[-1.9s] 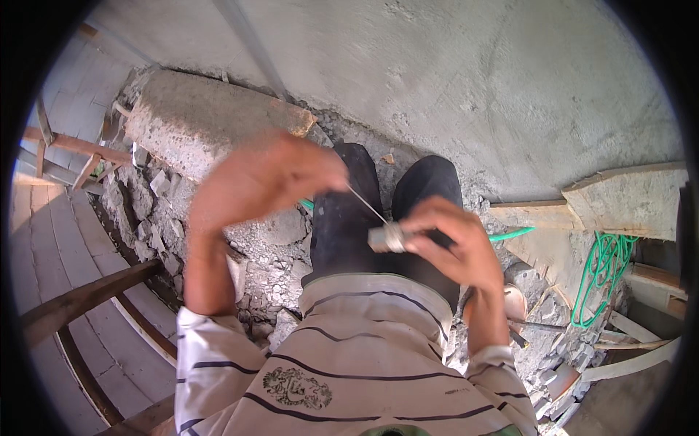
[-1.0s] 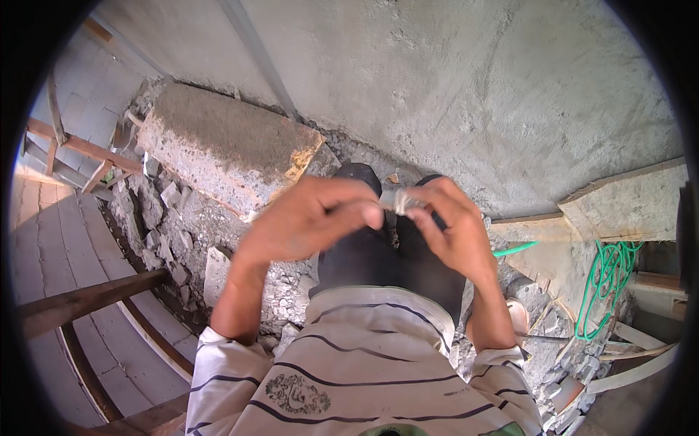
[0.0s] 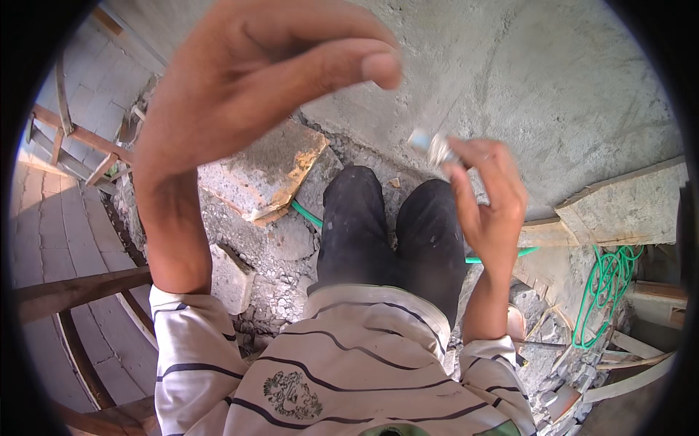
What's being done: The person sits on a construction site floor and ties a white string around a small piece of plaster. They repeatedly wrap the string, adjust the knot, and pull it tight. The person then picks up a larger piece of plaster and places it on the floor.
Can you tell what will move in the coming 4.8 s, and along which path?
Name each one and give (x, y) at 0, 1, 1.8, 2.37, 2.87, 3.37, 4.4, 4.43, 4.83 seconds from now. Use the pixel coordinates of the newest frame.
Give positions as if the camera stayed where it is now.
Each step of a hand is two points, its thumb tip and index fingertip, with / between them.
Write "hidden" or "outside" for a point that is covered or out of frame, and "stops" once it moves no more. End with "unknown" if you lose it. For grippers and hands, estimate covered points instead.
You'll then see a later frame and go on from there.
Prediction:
small block wound with white string: (436, 149) (537, 260) (504, 217) (503, 303) (456, 256) (459, 256) (454, 258) (460, 256) (457, 266)
left hand: (376, 82)/(375, 86) (430, 187)/(425, 190) (495, 278)/(485, 270) (462, 250)/(459, 256) (450, 227)/(443, 237) (454, 237)/(448, 245) (452, 249)/(441, 255) (456, 260)/(446, 264) (455, 256)/(445, 271)
right hand: (453, 170)/(459, 143) (543, 259)/(529, 235) (516, 239)/(522, 222) (523, 300)/(517, 289) (470, 259)/(468, 255) (471, 260)/(468, 260) (466, 257)/(463, 262) (470, 253)/(467, 258) (478, 260)/(477, 267)

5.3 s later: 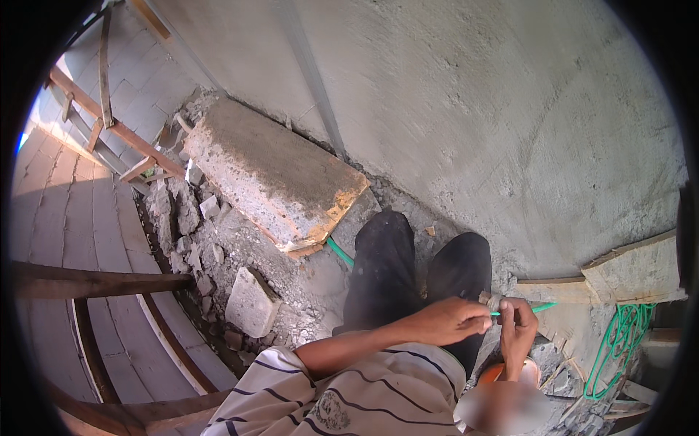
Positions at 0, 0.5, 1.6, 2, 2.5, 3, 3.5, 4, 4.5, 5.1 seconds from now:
small block wound with white string: (491, 301) (454, 319) (458, 291) (460, 281) (524, 359) hidden hidden hidden hidden hidden
mortar-covered rectangular board: (273, 174) (273, 174) (273, 174) (273, 174) (273, 174) (273, 174) (259, 175) (278, 169) (277, 170) (264, 179)
left hand: (487, 322)/(479, 328) (458, 305)/(449, 312) (460, 295)/(459, 291) (456, 278)/(460, 269) (467, 311)/(471, 303) (327, 221)/(327, 216) (289, 243)/(272, 252) (305, 236)/(305, 245) (300, 239)/(303, 238) (280, 242)/(276, 241)
right hand: (504, 305)/(502, 309) (467, 314)/(465, 312) (458, 286)/(454, 280) (462, 291)/(468, 281) (520, 362)/(529, 356) (516, 378)/(520, 378) (560, 340)/(560, 346) (549, 315)/(551, 314) (538, 306)/(537, 306) (508, 255)/(508, 253)

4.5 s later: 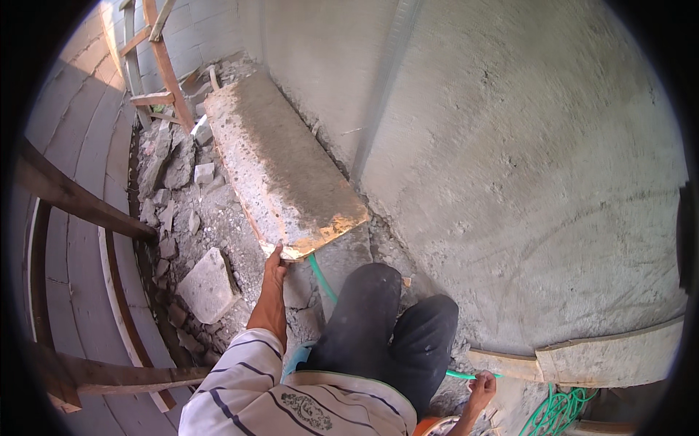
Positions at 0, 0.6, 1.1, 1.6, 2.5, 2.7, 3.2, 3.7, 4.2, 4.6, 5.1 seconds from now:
mortar-covered rectangular board: (281, 167) (267, 170) (271, 172) (273, 172) (275, 174) (271, 178) (270, 178) (269, 176) (267, 178) stops
left hand: (277, 242)/(279, 242) (261, 238)/(256, 235) (261, 242)/(257, 240) (260, 242)/(251, 243) (263, 248)/(255, 252) (264, 252)/(260, 253) (266, 255)/(267, 256) (273, 254)/(270, 256) (244, 224)/(226, 226) (249, 221)/(240, 225) (248, 226)/(243, 226)
right hand: (483, 374)/(481, 373) (473, 323)/(472, 322) (443, 294)/(442, 292) (437, 275)/(438, 270) (327, 243)/(322, 246) (332, 238)/(327, 239) (336, 248)/(335, 246) (345, 247)/(343, 245) (360, 239)/(369, 242) (342, 248)/(338, 255) (334, 242)/(334, 240)

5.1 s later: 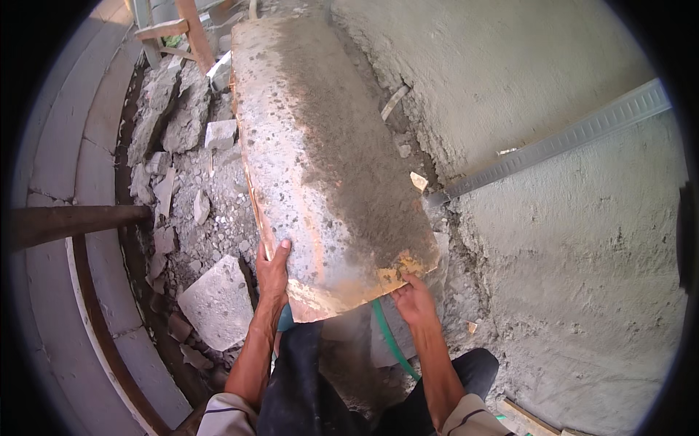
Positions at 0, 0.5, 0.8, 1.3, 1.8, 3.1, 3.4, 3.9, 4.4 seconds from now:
mortar-covered rectangular board: (325, 169) (335, 168) (340, 167) (335, 160) (335, 156) (505, 367) stops
left hand: (286, 240)/(276, 232) (283, 244)/(277, 235) (296, 240)/(294, 230) (298, 240)/(293, 233) (296, 239)/(289, 235) (424, 309)/(405, 280) (410, 303)/(408, 273) (375, 391)/(374, 357) outside
right hand: (404, 272)/(400, 265) (404, 273)/(403, 265) (417, 262)/(417, 258) (414, 256)/(410, 256) (429, 299)/(430, 300) (487, 421)/(497, 413) outside outside outside

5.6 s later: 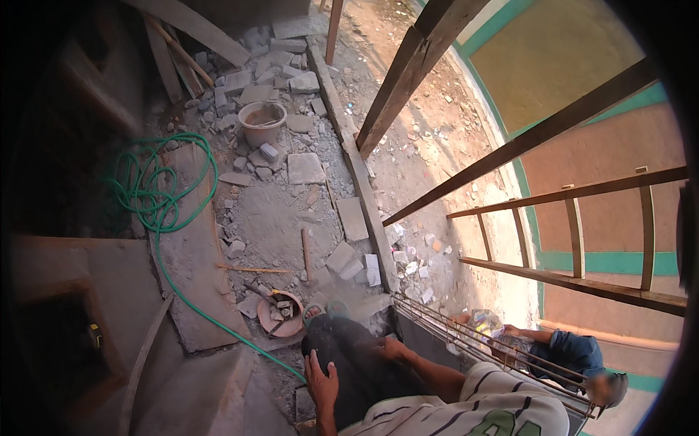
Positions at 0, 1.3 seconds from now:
left hand: (330, 365)/(312, 352) (266, 143)/(263, 142)
right hand: (376, 350)/(372, 346) (383, 182)/(385, 189)

